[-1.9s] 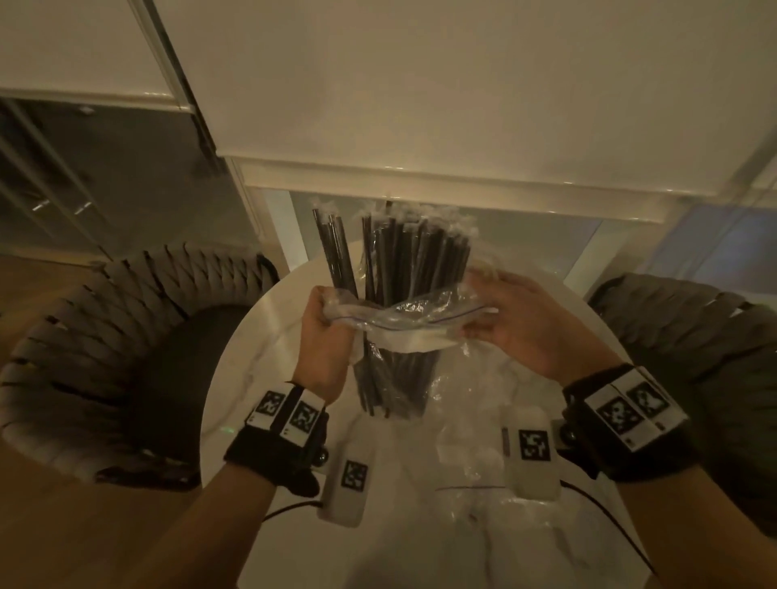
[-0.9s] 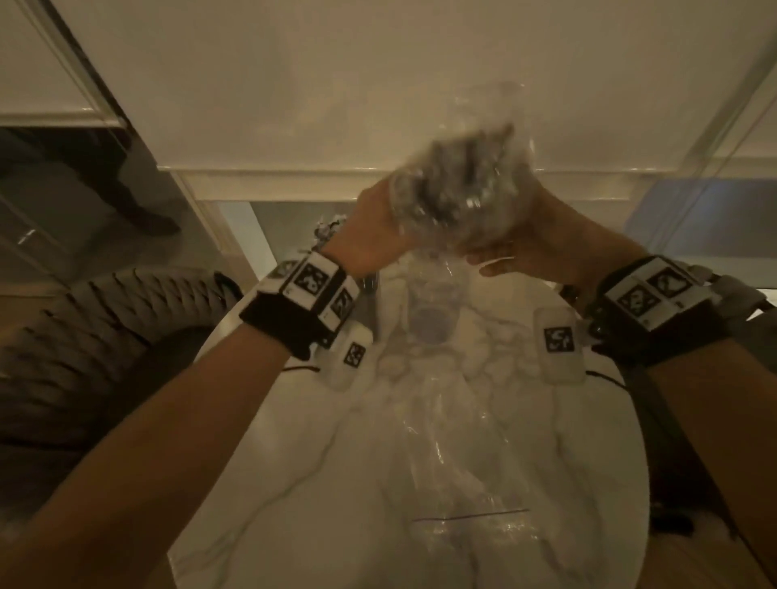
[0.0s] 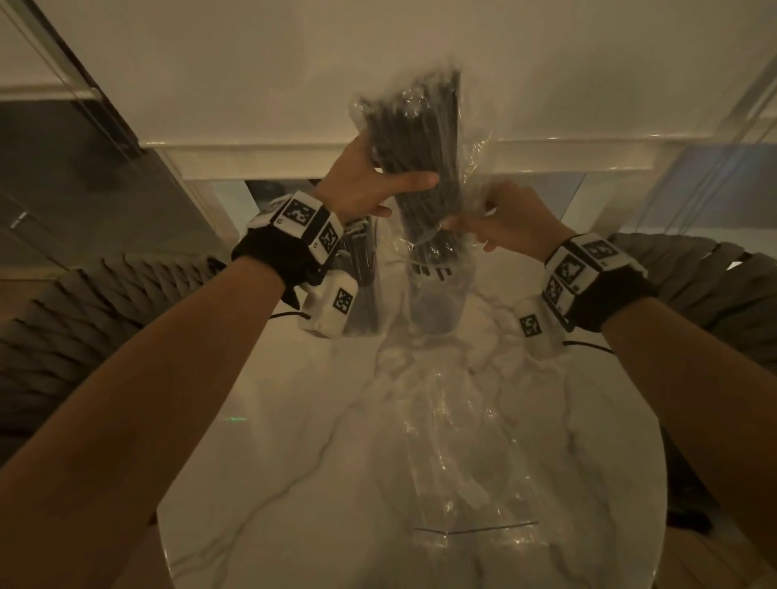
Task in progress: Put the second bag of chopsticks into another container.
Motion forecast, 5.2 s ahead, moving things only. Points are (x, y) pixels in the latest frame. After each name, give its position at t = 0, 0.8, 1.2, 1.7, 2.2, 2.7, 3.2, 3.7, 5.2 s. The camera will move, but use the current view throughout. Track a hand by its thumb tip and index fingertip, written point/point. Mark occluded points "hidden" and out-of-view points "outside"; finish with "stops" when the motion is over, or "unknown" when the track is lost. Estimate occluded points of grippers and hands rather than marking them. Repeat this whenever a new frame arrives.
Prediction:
bundle of wrapped black chopsticks: (425, 170) (435, 270) stops
clear plastic zip bag: (431, 160) (453, 161) (459, 174) (459, 178) (465, 142) (474, 191) (457, 189) (458, 202) (472, 137)
left hand: (437, 172)/(405, 133) (439, 168)/(432, 132) (453, 183)/(440, 132) (450, 180)/(432, 138) (447, 122)/(423, 92) (435, 169)/(440, 150) (440, 208)/(432, 161) (428, 214)/(429, 149) (423, 135)/(416, 104)
right hand: (442, 220)/(452, 211) (447, 213)/(449, 218) (456, 232)/(457, 230) (464, 242)/(472, 212) (483, 206)/(483, 189) (470, 242)/(477, 212) (442, 201)/(452, 185) (465, 218)/(474, 212) (508, 108)/(511, 118)

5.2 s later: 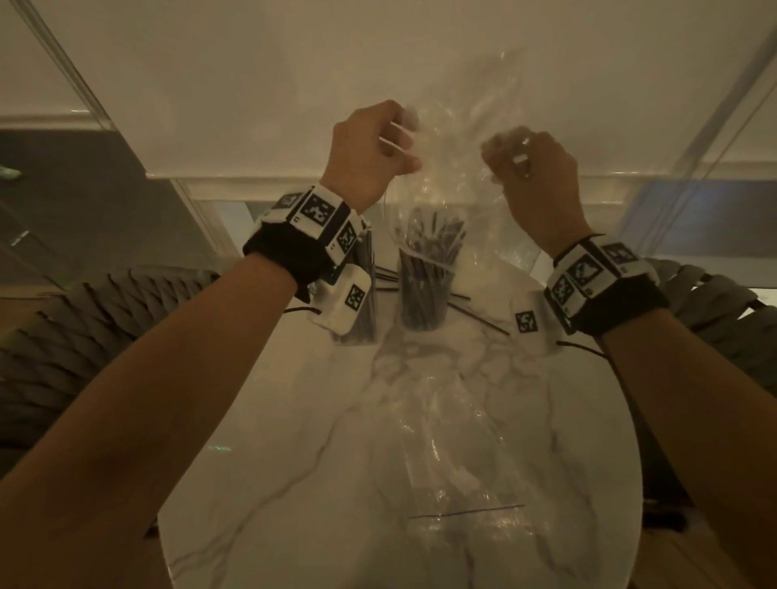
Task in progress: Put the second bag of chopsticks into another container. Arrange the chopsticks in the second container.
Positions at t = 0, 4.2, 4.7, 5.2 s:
clear plastic zip bag: (459, 164) (290, 390) stops

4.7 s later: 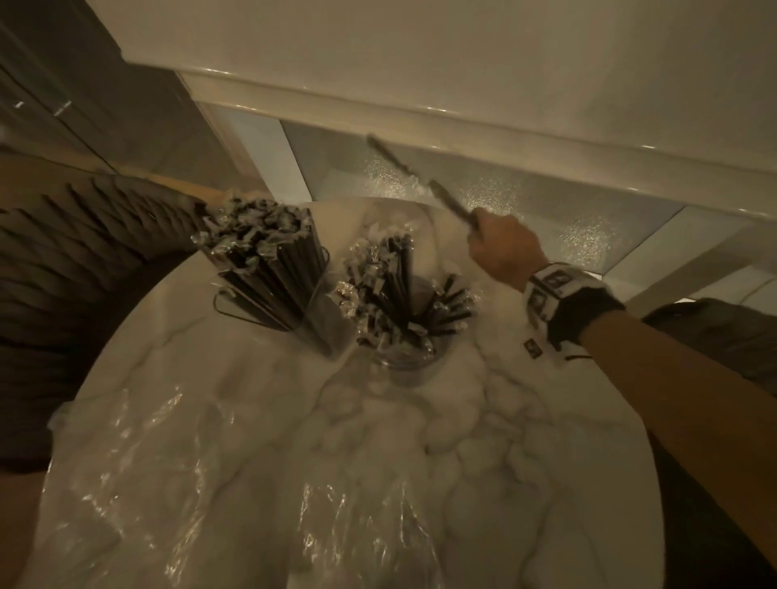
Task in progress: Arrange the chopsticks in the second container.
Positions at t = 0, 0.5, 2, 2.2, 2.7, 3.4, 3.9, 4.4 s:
bundle of wrapped black chopsticks: (398, 301) (398, 301) (404, 305) (407, 307) (408, 301) (412, 321) (426, 326) (428, 324)
round clear plastic cup: (407, 340) (407, 340) (402, 374) (396, 378) (399, 406) stops
small bunch of black chopsticks: hidden hidden (411, 304) (404, 279) hidden hidden hidden hidden

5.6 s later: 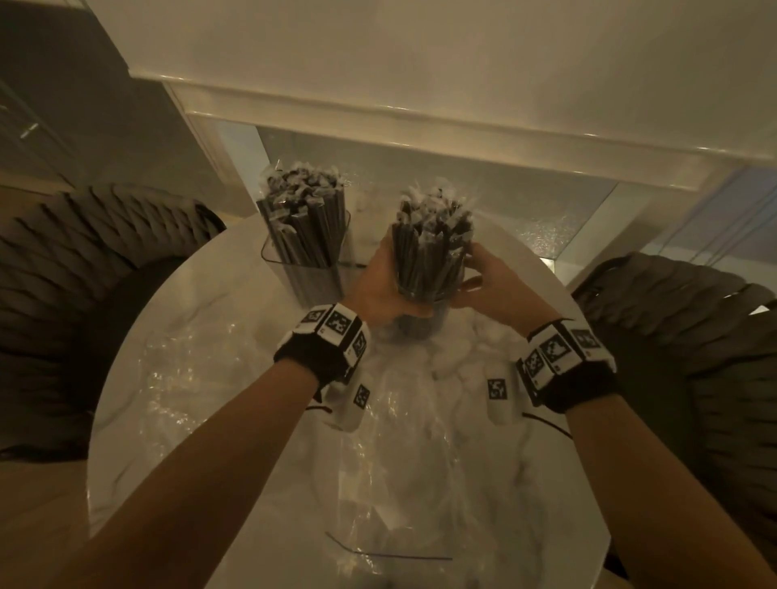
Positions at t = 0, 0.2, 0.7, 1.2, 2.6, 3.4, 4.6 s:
bundle of wrapped black chopsticks: (429, 253) (424, 259) (370, 289) (388, 279) (418, 251) (415, 251) (418, 240)
round clear plastic cup: (422, 304) (420, 300) (384, 316) (395, 311) (415, 304) (410, 304) (411, 298)
single wrapped black chopstick: (357, 266) (357, 266) (393, 230) (415, 209) hidden hidden hidden
left hand: (438, 319)/(415, 236) (442, 323)/(408, 246) (401, 346)/(369, 297) (415, 336)/(380, 279) (427, 262)/(397, 226) (390, 271)/(381, 253) (441, 253)/(421, 188)
right hand: (443, 302)/(447, 247) (464, 294)/(445, 258) (395, 280)/(397, 259) (423, 268)/(419, 271) (460, 246)/(456, 221) (414, 293)/(444, 241) (425, 198)/(429, 202)

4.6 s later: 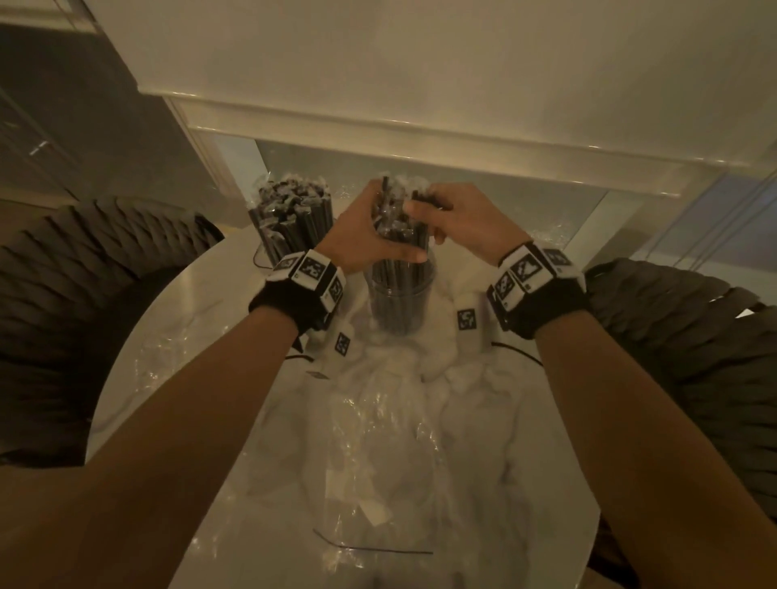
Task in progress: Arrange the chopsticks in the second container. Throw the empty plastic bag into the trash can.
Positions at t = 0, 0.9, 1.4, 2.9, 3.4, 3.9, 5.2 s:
bundle of wrapped black chopsticks: (399, 245) (404, 252) (400, 261) (386, 266) stops
clear plastic zip bag: (170, 370) (170, 370) (170, 370) (170, 370) (170, 370) (145, 448) (187, 494)
clear plastic zip bag: (379, 468) (379, 468) (379, 468) (379, 468) (325, 334) (119, 363) (258, 431)
left hand: (421, 257)/(403, 196) (429, 274)/(419, 227) (434, 246)/(432, 195) (363, 372)/(369, 327) (295, 356)/(321, 347) (37, 329)/(49, 352) (235, 485)/(241, 446)
right hand: (404, 205)/(410, 210) (405, 244)/(415, 227) (425, 222)/(433, 182) (348, 460)/(386, 380) (270, 398)/(343, 288) (156, 373)/(235, 318) (181, 468)/(223, 411)

